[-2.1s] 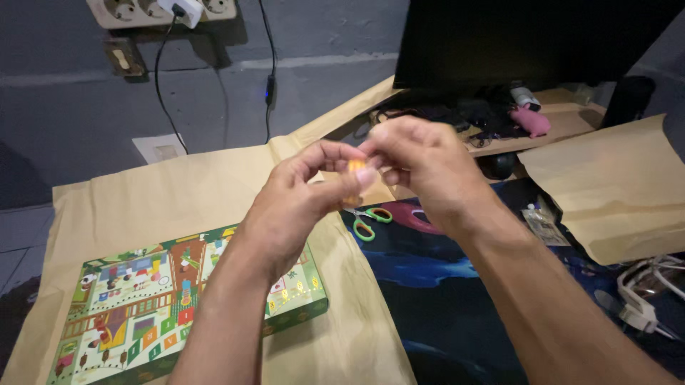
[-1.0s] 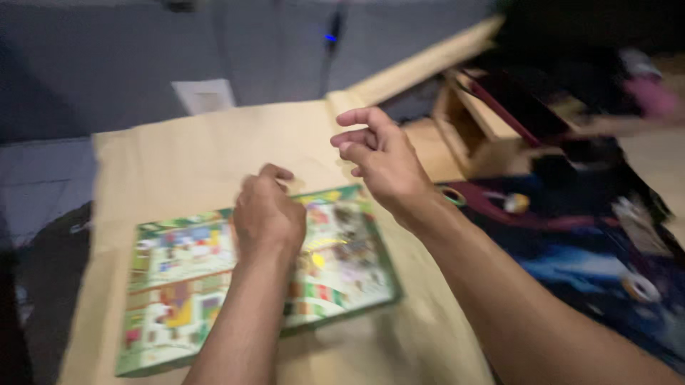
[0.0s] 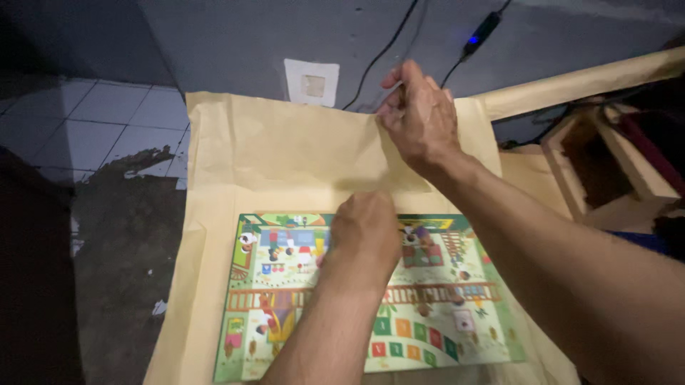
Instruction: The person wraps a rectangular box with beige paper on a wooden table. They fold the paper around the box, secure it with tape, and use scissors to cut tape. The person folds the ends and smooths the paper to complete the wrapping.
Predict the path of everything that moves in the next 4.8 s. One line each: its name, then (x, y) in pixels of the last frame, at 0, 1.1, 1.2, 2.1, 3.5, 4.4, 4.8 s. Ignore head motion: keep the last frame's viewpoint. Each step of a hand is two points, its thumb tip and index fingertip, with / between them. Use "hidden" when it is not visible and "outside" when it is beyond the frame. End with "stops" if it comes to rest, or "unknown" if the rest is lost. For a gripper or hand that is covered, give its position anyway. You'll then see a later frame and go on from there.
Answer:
green illustrated box: (369, 297) (353, 291) (350, 289) (352, 314) (349, 306) (350, 301) (390, 318)
large beige wrapping paper sheet: (326, 192) (356, 241) (348, 237) (330, 244) (318, 230) (321, 219) (318, 219)
left hand: (379, 220)/(384, 217) (397, 320)/(377, 269) (397, 363)/(375, 299) (388, 383)/(366, 324) (365, 380)/(380, 351) (351, 381)/(380, 343) (374, 357)/(372, 347)
right hand: (387, 112)/(391, 86) (425, 302)/(443, 288) (419, 301)/(436, 287) (411, 340)/(422, 316) (403, 307)/(388, 319) (382, 311)/(384, 287) (427, 289)/(429, 273)

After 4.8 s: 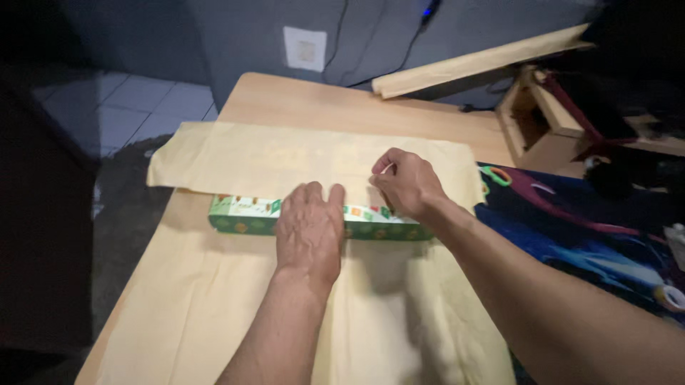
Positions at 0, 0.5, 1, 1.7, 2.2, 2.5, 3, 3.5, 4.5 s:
large beige wrapping paper sheet: (316, 171) (308, 202) stops
small tape roll with orange-yellow core: hidden hidden hidden hidden hidden hidden hidden (568, 204) (506, 161)
left hand: (332, 209)/(331, 202) (485, 221)/(482, 184) (620, 216)/(640, 181) (611, 207)/(615, 166) (599, 219)/(591, 185) (590, 213)/(588, 192) (588, 210)/(585, 177) (577, 208)/(577, 171) (492, 149)/(499, 154)
right hand: (376, 180)/(381, 175) (521, 179)/(524, 173) (628, 200)/(633, 188) (596, 183)/(592, 179) (591, 195)/(590, 179) (596, 195)/(595, 180) (586, 193)/(585, 194) (560, 224)/(553, 214) (536, 159)/(530, 140)

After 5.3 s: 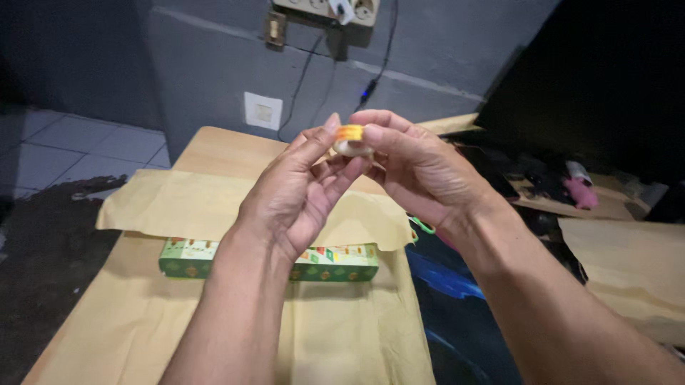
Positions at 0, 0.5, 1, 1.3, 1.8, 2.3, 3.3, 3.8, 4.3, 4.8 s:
small tape roll with orange-yellow core: (352, 140) (331, 145) (333, 164) (331, 169) (326, 172) (326, 173) (322, 168) (324, 174) (329, 173) (330, 189)
left hand: (330, 119)/(340, 131) (309, 132)/(323, 144) (316, 147)/(335, 155) (318, 155)/(325, 167) (314, 160)/(323, 169) (318, 161)/(323, 172) (316, 165)/(314, 174) (324, 168)/(315, 179) (327, 166)/(320, 176) (336, 176)/(327, 195)
right hand: (373, 130)/(356, 121) (350, 127)/(336, 121) (341, 140)/(335, 149) (339, 146)/(327, 155) (346, 161)/(327, 162) (351, 158)/(334, 160) (338, 163)/(332, 168) (334, 168)/(341, 180) (357, 158)/(346, 169) (349, 161)/(348, 171)

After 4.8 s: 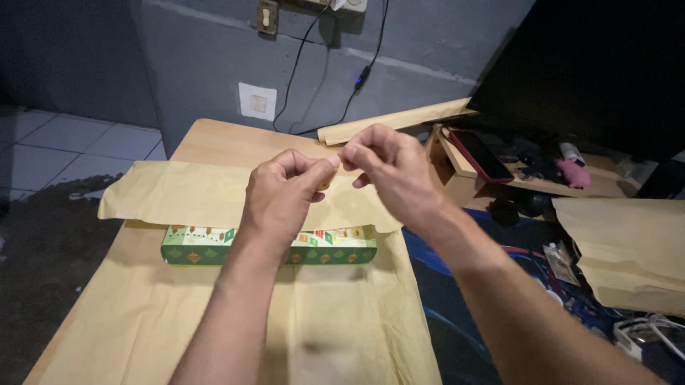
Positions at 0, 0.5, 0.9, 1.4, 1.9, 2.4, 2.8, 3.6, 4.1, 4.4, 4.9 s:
small tape roll with orange-yellow core: (329, 171) (335, 182) (341, 188) (379, 208) (405, 207) (410, 206) (412, 214) (403, 212) (388, 212) (387, 215) (393, 217)
green-handled scissors: (413, 217) (413, 217) (413, 217) (413, 217) (413, 217) (431, 225) (442, 236) (456, 217) (461, 219) (457, 220) (462, 224)
left hand: (334, 158)/(325, 178) (336, 173)/(343, 166) (345, 184)/(347, 158) (378, 216)/(394, 189) (410, 211)/(412, 186) (423, 193)/(418, 179) (421, 208)/(420, 183) (411, 205)/(413, 182) (399, 201)/(406, 183) (397, 206)/(405, 187) (401, 211)/(411, 189)
right hand: (347, 143)/(345, 153) (362, 138)/(359, 155) (368, 141)/(363, 156) (398, 173)/(397, 186) (421, 227)/(425, 213) (431, 245)/(431, 229) (423, 254)/(452, 239) (451, 237)/(438, 234) (448, 228)/(434, 235) (448, 225)/(436, 233) (450, 233)/(439, 240)

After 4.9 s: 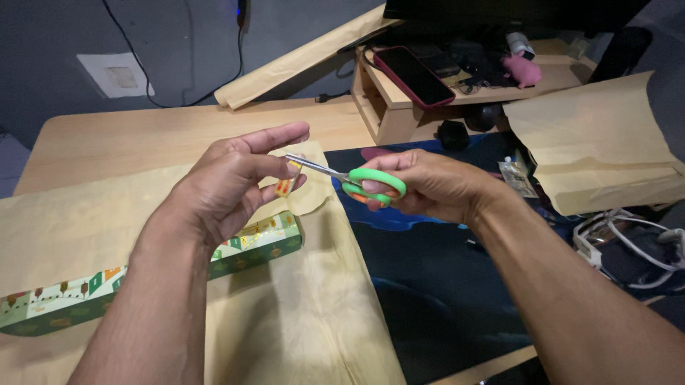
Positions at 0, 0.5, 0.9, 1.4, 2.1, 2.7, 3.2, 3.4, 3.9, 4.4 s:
small tape roll with orange-yellow core: (288, 180) (306, 182) (314, 181) (317, 173) (316, 175) (322, 176) (324, 177) (317, 171) (323, 178) (333, 182)
green-handled scissors: (349, 179) (367, 182) (373, 184) (380, 174) (382, 168) (389, 164) (400, 147) (411, 159) (389, 173) (390, 175)
left hand: (291, 171)/(305, 134) (312, 176)/(326, 138) (316, 179)/(333, 131) (321, 168)/(317, 139) (320, 169)/(339, 136) (327, 165)/(337, 140) (328, 175)/(347, 150) (320, 162)/(339, 137) (330, 171)/(343, 137) (339, 180)/(358, 144)
right hand: (362, 180)/(357, 188) (377, 190)/(370, 192) (381, 190)/(378, 197) (383, 183)/(378, 186) (398, 175)/(387, 171) (402, 174)/(393, 161) (416, 156)/(408, 147) (426, 163)/(411, 172) (406, 172)/(394, 177) (402, 178)/(396, 185)

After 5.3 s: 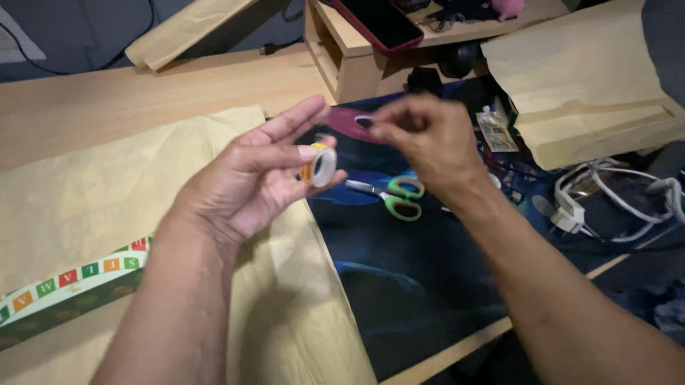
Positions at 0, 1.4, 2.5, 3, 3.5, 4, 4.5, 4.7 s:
large beige wrapping paper sheet: (118, 214) (118, 214) (36, 268) (40, 264) (35, 262) (51, 257) (62, 256) (58, 256)
small tape roll with orange-yellow core: (319, 166) (361, 204) hidden hidden hidden hidden hidden hidden
left hand: (309, 153)/(325, 104) (342, 195)/(327, 138) (219, 240)/(223, 210) (220, 242)/(222, 222) (218, 242)/(224, 220) (216, 244)/(228, 221) (217, 251)/(232, 205) (241, 233)/(231, 208)
right hand: (377, 137)/(379, 122) (350, 112)/(352, 113) (235, 207)/(245, 207) (241, 206)/(252, 206) (246, 210)/(257, 201) (279, 186)/(290, 189) (288, 183)/(309, 161) (286, 186)/(307, 166)

